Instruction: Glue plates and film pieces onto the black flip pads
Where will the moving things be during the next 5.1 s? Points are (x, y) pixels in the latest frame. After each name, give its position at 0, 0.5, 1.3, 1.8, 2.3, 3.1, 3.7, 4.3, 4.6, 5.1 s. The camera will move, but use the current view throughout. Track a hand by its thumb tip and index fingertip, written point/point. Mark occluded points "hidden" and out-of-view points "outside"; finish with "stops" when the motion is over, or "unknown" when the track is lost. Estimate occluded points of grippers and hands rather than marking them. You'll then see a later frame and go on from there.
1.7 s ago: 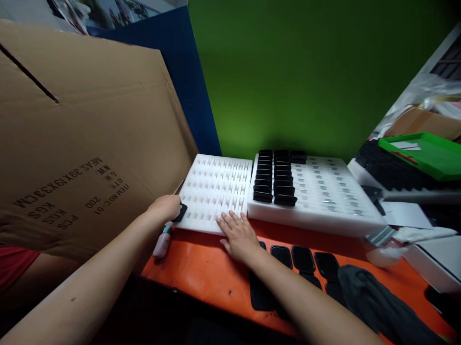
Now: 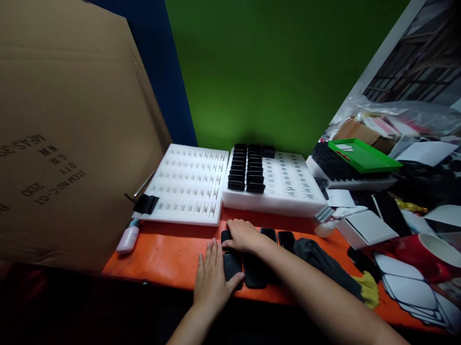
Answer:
black flip pad: (231, 255) (216, 253) (150, 200) (159, 201) stops
black flip pad: (254, 265) (254, 265) (254, 265) (254, 265) (254, 265) (254, 259) (230, 258) (155, 209) (163, 204) (165, 204)
left hand: (238, 275)/(219, 243) (214, 248)/(217, 247) (148, 194)/(149, 192) (162, 197)/(156, 196) (171, 202)/(166, 199) (259, 290)/(243, 252) (230, 249)/(237, 248) (156, 209)/(155, 203) (166, 196)/(165, 195) (177, 200)/(173, 191)
right hand: (224, 244)/(229, 231) (217, 242)/(213, 235) (182, 231)/(179, 208) (183, 230)/(179, 208) (184, 230)/(180, 208) (247, 246)/(250, 230) (231, 252)/(227, 245) (190, 225)/(188, 208) stops

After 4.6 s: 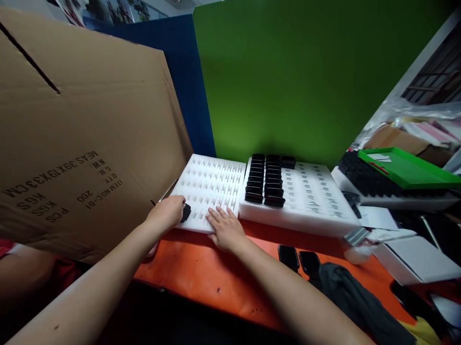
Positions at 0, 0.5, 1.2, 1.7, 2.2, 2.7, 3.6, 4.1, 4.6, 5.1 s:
black flip pad: (290, 264) (290, 264) (290, 264) (292, 285) (260, 273) (198, 240) hidden hidden (196, 215) (196, 215)
black flip pad: (312, 270) (312, 270) (312, 270) (312, 270) (312, 270) (312, 270) (312, 270) (312, 270) (323, 287) (296, 276)
left hand: (187, 204)/(186, 204) (196, 208)/(193, 200) (227, 244)/(225, 230) (307, 318)/(277, 265) (254, 265)/(256, 261) (198, 236)/(195, 226) (205, 210)/(202, 202) (212, 211)/(209, 200) (227, 227)/(226, 212) (276, 298)/(268, 268)
right hand: (209, 237)/(207, 216) (209, 236)/(207, 216) (275, 253)/(272, 242) (282, 264)/(287, 256) (260, 256)/(256, 252) (216, 249)/(212, 232) (210, 240)/(207, 218) (210, 245)/(210, 220) (313, 283)/(303, 249) (287, 254)/(290, 256)

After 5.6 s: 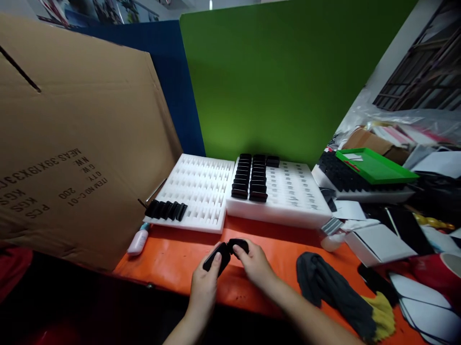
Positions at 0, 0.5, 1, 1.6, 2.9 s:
black flip pad: (225, 253) (200, 249) (188, 207) (191, 209) hidden
left hand: (220, 255)/(222, 247) (200, 248)/(198, 237) (192, 202)/(190, 197) (191, 200)/(191, 196) (211, 204)/(204, 190)
right hand: (234, 249)/(231, 245) (208, 288)/(205, 256) (208, 237)/(202, 219) (207, 238)/(202, 219) (206, 242)/(203, 218)

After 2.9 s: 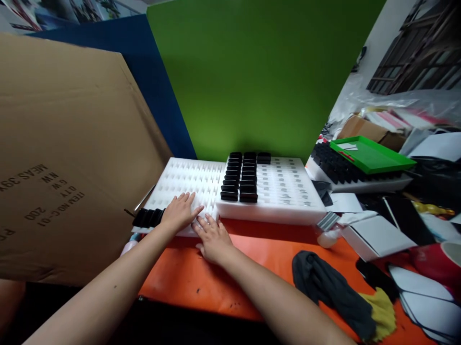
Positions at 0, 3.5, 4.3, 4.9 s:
white slotted foam tray: (184, 194) (181, 194) (155, 154) (202, 99)
black flip pad: (147, 218) (151, 211) (170, 191) (193, 168)
black flip pad: (156, 218) (158, 211) (124, 207) (202, 168)
black flip pad: hidden (165, 210) (135, 209) (211, 167)
black flip pad: hidden (172, 209) (146, 211) (222, 166)
black flip pad: hidden (177, 210) (157, 209) (231, 166)
left hand: (201, 208)/(193, 193) (192, 225)/(188, 216) (178, 211)/(181, 200) (228, 203)/(226, 193)
right hand: (196, 247)/(192, 223) (211, 237)/(216, 218) (222, 233)/(218, 225) (270, 137)/(275, 129)

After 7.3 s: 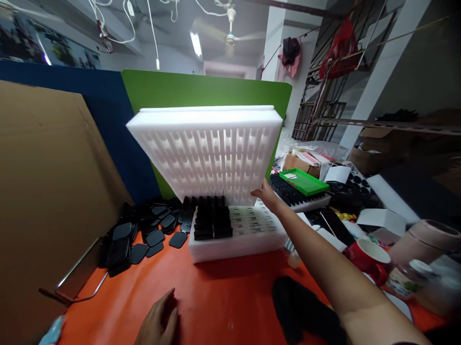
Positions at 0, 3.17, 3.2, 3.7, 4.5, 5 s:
white slotted foam tray: (212, 158) (322, 190) stops
black flip pad: (194, 202) (276, 178) stops
black flip pad: (202, 202) (277, 181) stops
black flip pad: (209, 201) (279, 184) stops
black flip pad: (216, 201) (280, 187) stops
black flip pad: (223, 200) (282, 191) stops
black flip pad: hidden hidden hidden (121, 263) (173, 281) (206, 302)
black flip pad: hidden hidden hidden hidden (155, 314) outside
right hand: (252, 191)/(254, 172) (309, 219)/(314, 213) (305, 224)/(311, 216) unknown

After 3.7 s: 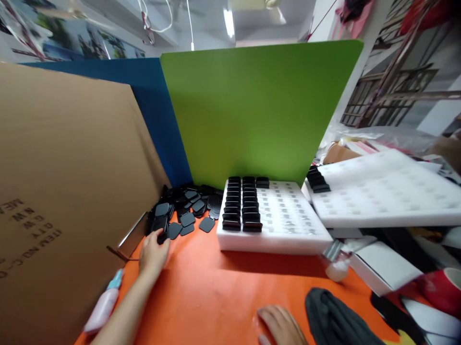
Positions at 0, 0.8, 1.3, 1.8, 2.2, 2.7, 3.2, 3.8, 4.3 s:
black flip pad: (161, 236) (202, 261) (232, 289) (245, 313) (244, 310) (239, 312) (243, 315) (229, 321) (229, 321)
black flip pad: hidden (187, 285) outside (277, 318) (275, 316) (278, 333) (278, 333) (276, 327) (272, 337)
left hand: (170, 238)/(163, 229) (192, 288)/(195, 264) (230, 318)/(234, 289) (245, 342)/(249, 307) outside/(255, 296) outside/(223, 304) (241, 334)/(239, 324) outside/(258, 316) outside

